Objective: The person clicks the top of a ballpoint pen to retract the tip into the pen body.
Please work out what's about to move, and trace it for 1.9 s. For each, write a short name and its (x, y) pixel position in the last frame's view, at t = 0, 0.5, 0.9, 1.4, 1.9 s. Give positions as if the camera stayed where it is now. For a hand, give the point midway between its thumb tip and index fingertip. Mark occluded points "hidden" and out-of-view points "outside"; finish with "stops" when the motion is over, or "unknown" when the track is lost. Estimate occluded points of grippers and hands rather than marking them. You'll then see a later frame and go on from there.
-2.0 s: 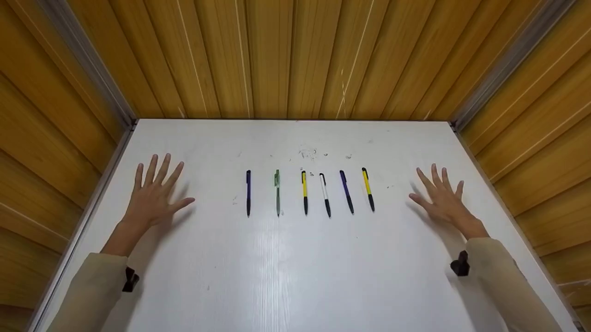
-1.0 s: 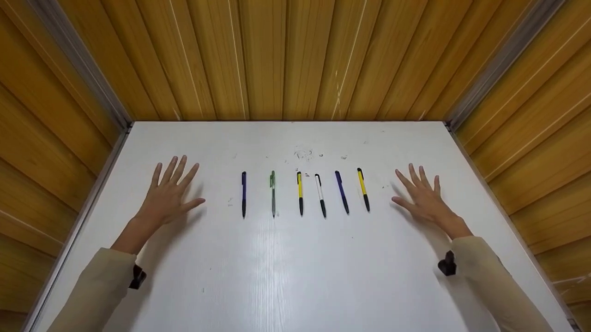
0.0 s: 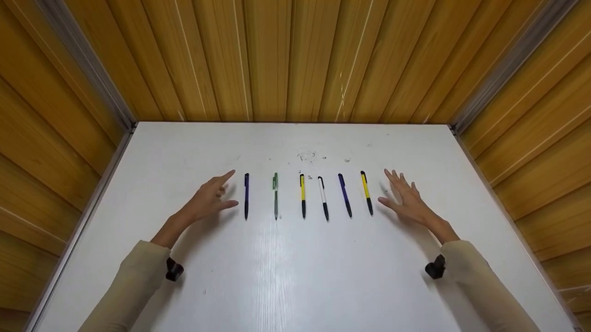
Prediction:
left hand: (240, 190) (256, 188) (255, 190) (253, 190) (262, 187)
right hand: (387, 187) (383, 191) (383, 191) (379, 189) (366, 183)

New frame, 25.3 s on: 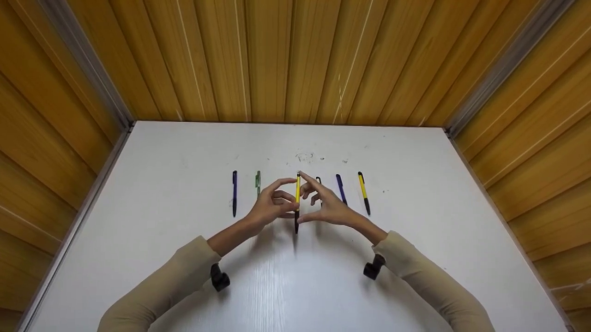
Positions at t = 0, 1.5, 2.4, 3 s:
yellow and black ballpoint pen: (297, 202) (301, 202) (298, 198) (287, 192)
left hand: (302, 195) (308, 196) (302, 192) (293, 186)
right hand: (303, 198) (308, 197) (320, 194) (343, 191)

